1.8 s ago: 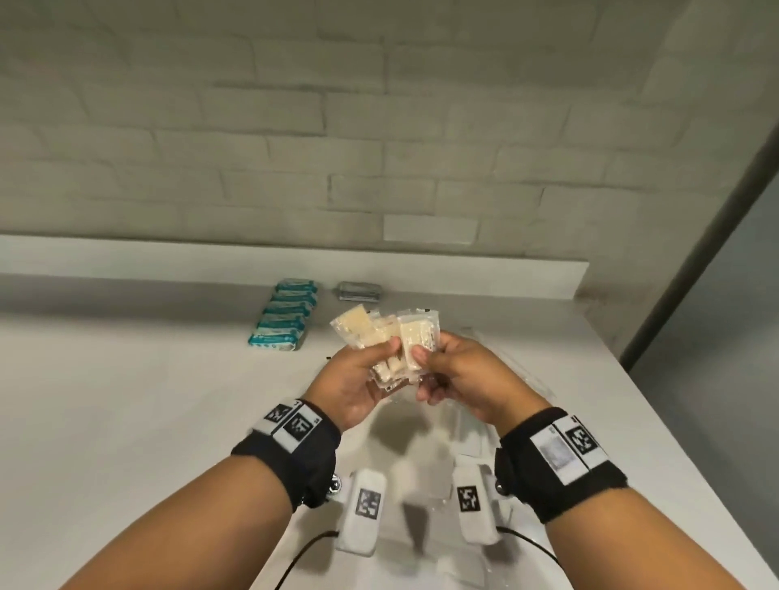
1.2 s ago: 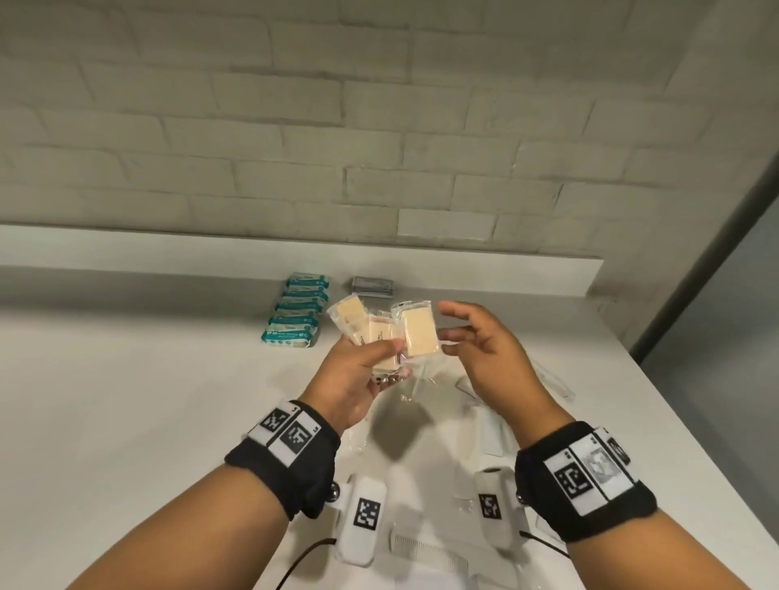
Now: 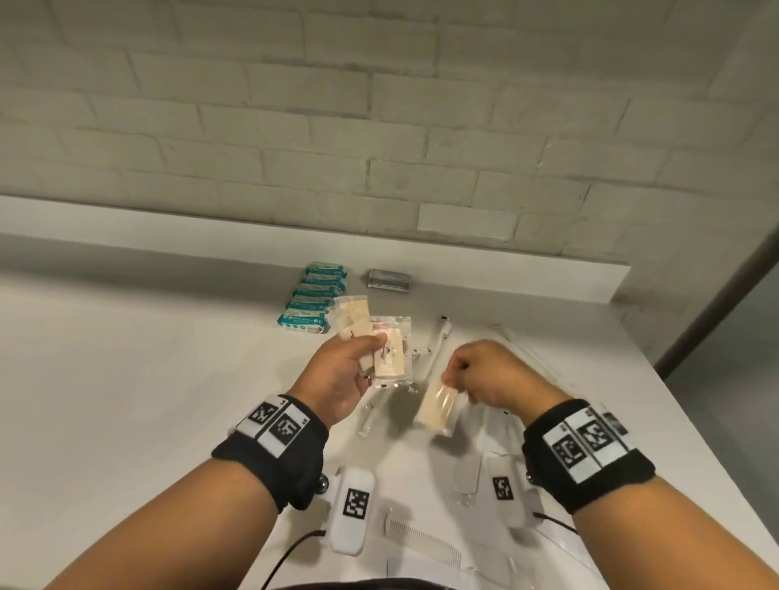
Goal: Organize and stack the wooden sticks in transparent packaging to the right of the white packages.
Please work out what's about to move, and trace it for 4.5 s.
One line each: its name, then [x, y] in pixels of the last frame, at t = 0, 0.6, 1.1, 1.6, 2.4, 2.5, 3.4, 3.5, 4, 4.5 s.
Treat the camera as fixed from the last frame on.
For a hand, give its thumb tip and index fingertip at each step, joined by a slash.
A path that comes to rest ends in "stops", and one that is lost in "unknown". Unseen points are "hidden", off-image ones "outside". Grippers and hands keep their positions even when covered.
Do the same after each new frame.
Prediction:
bunch of wooden stick packets: [365, 335] [352, 326] [371, 333] [346, 352] [344, 346] [341, 345] [330, 364] [327, 365] [332, 359] [323, 360]
clear packet of wooden sticks: [438, 405] [395, 454] [395, 454] [395, 454] hidden hidden hidden hidden hidden hidden
clear packet of wooden sticks: [389, 350] [395, 340] [407, 357] [422, 419] [395, 454] [395, 454] hidden hidden hidden hidden
clear packet of wooden sticks: hidden hidden hidden hidden [374, 344] [376, 347] [397, 453] stops
clear packet of wooden sticks: hidden hidden hidden hidden hidden hidden hidden hidden [364, 354] [369, 369]
left hand: [385, 338]/[390, 326] [375, 321]/[384, 323] [401, 364]/[402, 347] [358, 360]/[369, 344] [371, 360]/[380, 347] [372, 361]/[372, 351] [347, 369]/[356, 360] [343, 371]/[352, 362] [360, 378]/[358, 364] [359, 374]/[345, 363]
right hand: [440, 374]/[446, 381] [407, 350]/[415, 353] [415, 346]/[414, 326] [416, 385]/[426, 390] [381, 353]/[383, 358] [388, 353]/[391, 359] [390, 415]/[398, 422] [396, 399]/[399, 398] [379, 360]/[380, 365] [380, 369]/[383, 367]

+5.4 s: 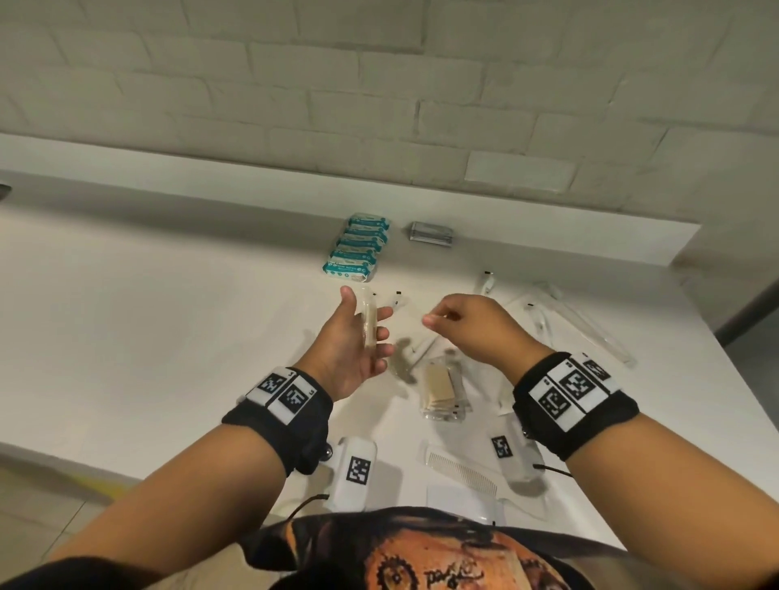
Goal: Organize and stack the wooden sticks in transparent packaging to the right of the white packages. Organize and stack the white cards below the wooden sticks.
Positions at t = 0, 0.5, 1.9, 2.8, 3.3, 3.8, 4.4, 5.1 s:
bunch of wooden stick packets: [370, 322] [434, 325] [441, 384] [432, 300] [427, 250] [425, 247] [421, 254] [421, 254]
left hand: [352, 287]/[397, 309] [419, 330]/[428, 313] [426, 401]/[425, 352] [434, 318]/[440, 304] [431, 251]/[428, 252] [417, 251]/[413, 262] [477, 295]/[468, 294] [507, 429]/[516, 400]
right hand: [422, 315]/[430, 322] [445, 307]/[449, 311] [458, 406]/[461, 377] [434, 325]/[435, 314] [426, 251]/[432, 259] [430, 252]/[434, 256] [558, 297]/[558, 302] [606, 417]/[601, 402]

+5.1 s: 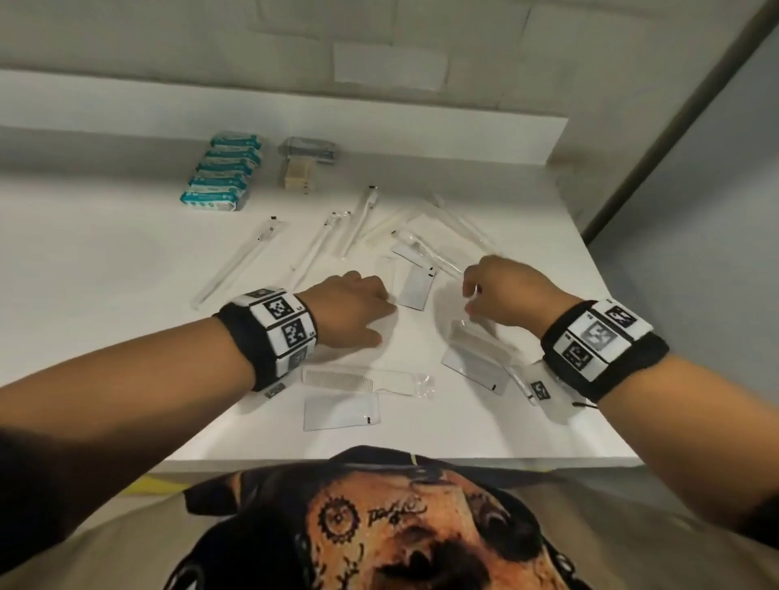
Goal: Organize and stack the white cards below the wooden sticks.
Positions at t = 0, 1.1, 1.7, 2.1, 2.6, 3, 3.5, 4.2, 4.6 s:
bunch of white cards: [415, 287] [419, 273] [404, 299] [307, 264] [290, 259] [319, 215] [314, 208] [296, 202] [305, 197]
toothbrush in clear wrapper: [432, 253] [432, 253] [425, 255] [413, 343] stops
left hand: [381, 335]/[393, 307] [435, 294]/[413, 279] [417, 311]/[405, 301] [322, 231]/[332, 247] [295, 245]/[306, 240] [319, 216]/[330, 189] [281, 202]/[310, 185] [289, 184]/[297, 170] [295, 188]/[295, 164]
right hand: [469, 309]/[467, 296] [521, 384]/[534, 358] [462, 267]/[468, 255] [429, 251]/[441, 244] [406, 284]/[416, 271] [300, 186]/[317, 193] [301, 185]/[317, 184] [316, 185]/[334, 176] [299, 205]/[308, 153]

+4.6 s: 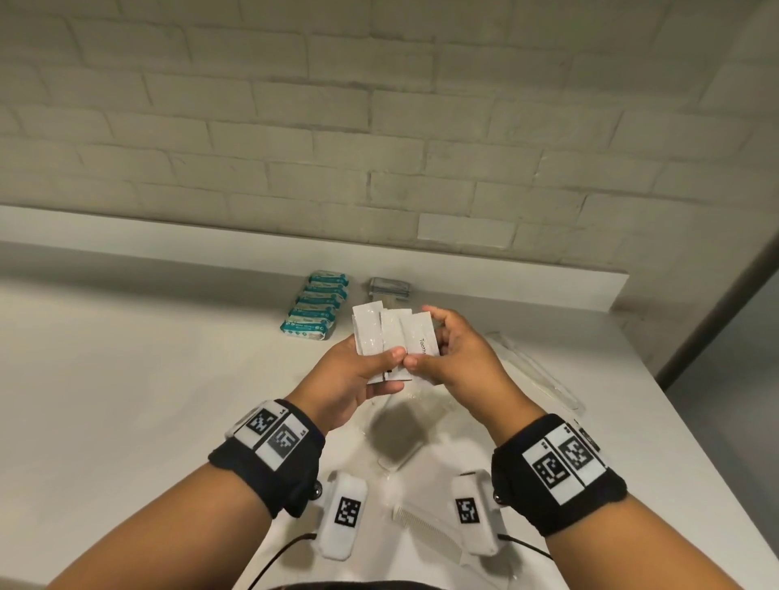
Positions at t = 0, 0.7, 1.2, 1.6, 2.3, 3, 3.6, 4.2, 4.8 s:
bunch of white cards: [394, 341] [380, 339] [394, 339] [397, 337] [406, 342] [409, 341] [398, 324] [382, 337] [370, 262]
left hand: [402, 345]/[403, 324] [385, 342]/[387, 325] [384, 336]/[401, 331] [402, 335]/[410, 333] [390, 322]/[413, 343] [367, 314]/[387, 329] [373, 300]/[386, 299] [395, 340]/[410, 333] [382, 236]/[394, 246]
right hand: [403, 360]/[414, 315] [430, 334]/[440, 334] [428, 345]/[425, 337] [410, 344]/[400, 303] [411, 348]/[415, 335] [404, 360]/[406, 334] [385, 338]/[389, 294] [372, 386]/[365, 255] [387, 269]/[392, 251]

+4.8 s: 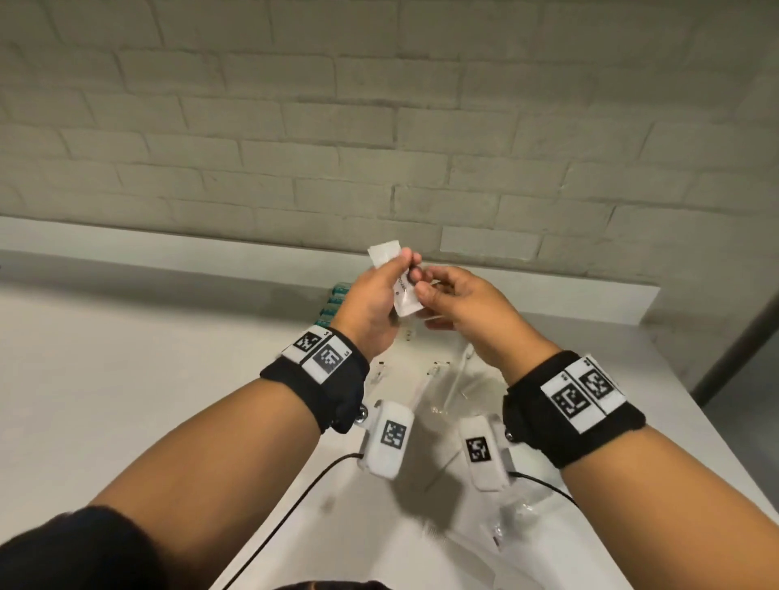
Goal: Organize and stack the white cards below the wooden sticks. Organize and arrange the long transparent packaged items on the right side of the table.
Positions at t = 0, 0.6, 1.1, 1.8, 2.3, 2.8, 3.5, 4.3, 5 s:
bunch of white cards: [397, 279] [397, 316] [395, 350] stops
toothbrush in clear wrapper: hidden hidden [339, 392] [339, 392] [339, 392] [339, 392] [394, 423] [502, 401] [502, 381]
toothbrush in clear wrapper: hidden [402, 392] [402, 392] [402, 392] [402, 392] [402, 392] [459, 421] [597, 450] [549, 371]
toothbrush in clear wrapper: [458, 377] [458, 377] [458, 377] [458, 377] [458, 377] [458, 377] [458, 377] [562, 405] hidden
toothbrush in clear wrapper: [511, 521] [511, 521] [511, 521] [511, 521] [511, 521] [511, 521] [511, 521] [661, 482] hidden
comb in clear wrapper: hidden hidden [547, 377] [547, 377] [547, 377] [547, 377] [547, 377] [547, 377] [562, 443]
comb in clear wrapper: [436, 461] [436, 461] [436, 461] [436, 461] [436, 461] [436, 461] [436, 461] [443, 454] [449, 448]
left hand: [409, 253]/[421, 263] [391, 298]/[383, 289] [384, 356]/[381, 349] [386, 362]/[380, 351] [396, 280]/[394, 312] [395, 288]/[390, 300] [398, 411]/[414, 396] [496, 434]/[473, 400] [478, 403]/[471, 400]
right hand: [414, 285]/[418, 268] [400, 326]/[401, 323] [403, 350]/[400, 354] [410, 356]/[407, 343] [419, 305]/[415, 306] [425, 324]/[414, 318] [506, 422]/[514, 418] [659, 467]/[642, 450] [573, 397]/[577, 394]

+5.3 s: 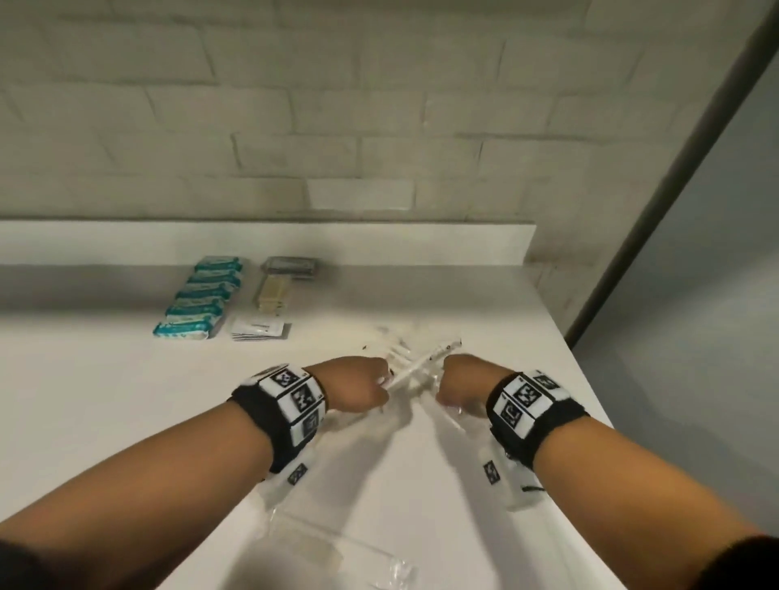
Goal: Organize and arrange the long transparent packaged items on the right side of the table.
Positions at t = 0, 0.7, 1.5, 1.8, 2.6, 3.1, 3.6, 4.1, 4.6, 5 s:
toothbrush in clear wrapper: [414, 366] [365, 341] [355, 296] [355, 289] [357, 281] [351, 276] stops
toothbrush in clear wrapper: [426, 383] [401, 295] [381, 280] [369, 276] [362, 256] stops
toothbrush in clear wrapper: hidden [432, 316] [458, 309] [458, 309] [403, 314] [384, 294] [377, 287] stops
toothbrush in clear wrapper: hidden [452, 341] [478, 342] [488, 343] hidden hidden [424, 304] [406, 298] [411, 290] [406, 297]
comb in clear wrapper: [453, 426] [436, 429] stops
comb in clear wrapper: [347, 421] [395, 412] stops
left hand: [384, 391]/[380, 387] [350, 318]/[346, 301] [352, 332]/[358, 322] [350, 328]/[357, 312] [372, 319]/[371, 295] [371, 314]/[373, 306] [385, 316]/[387, 299] [377, 319]/[381, 297] stops
right hand: [447, 393]/[450, 387] [453, 314]/[441, 305] [376, 330]/[384, 311] [366, 337]/[364, 331] [404, 308]/[406, 317] [405, 285]/[395, 275] [440, 306]/[431, 306] [420, 311]/[402, 305] [418, 293]/[419, 289] [422, 286]/[425, 284]

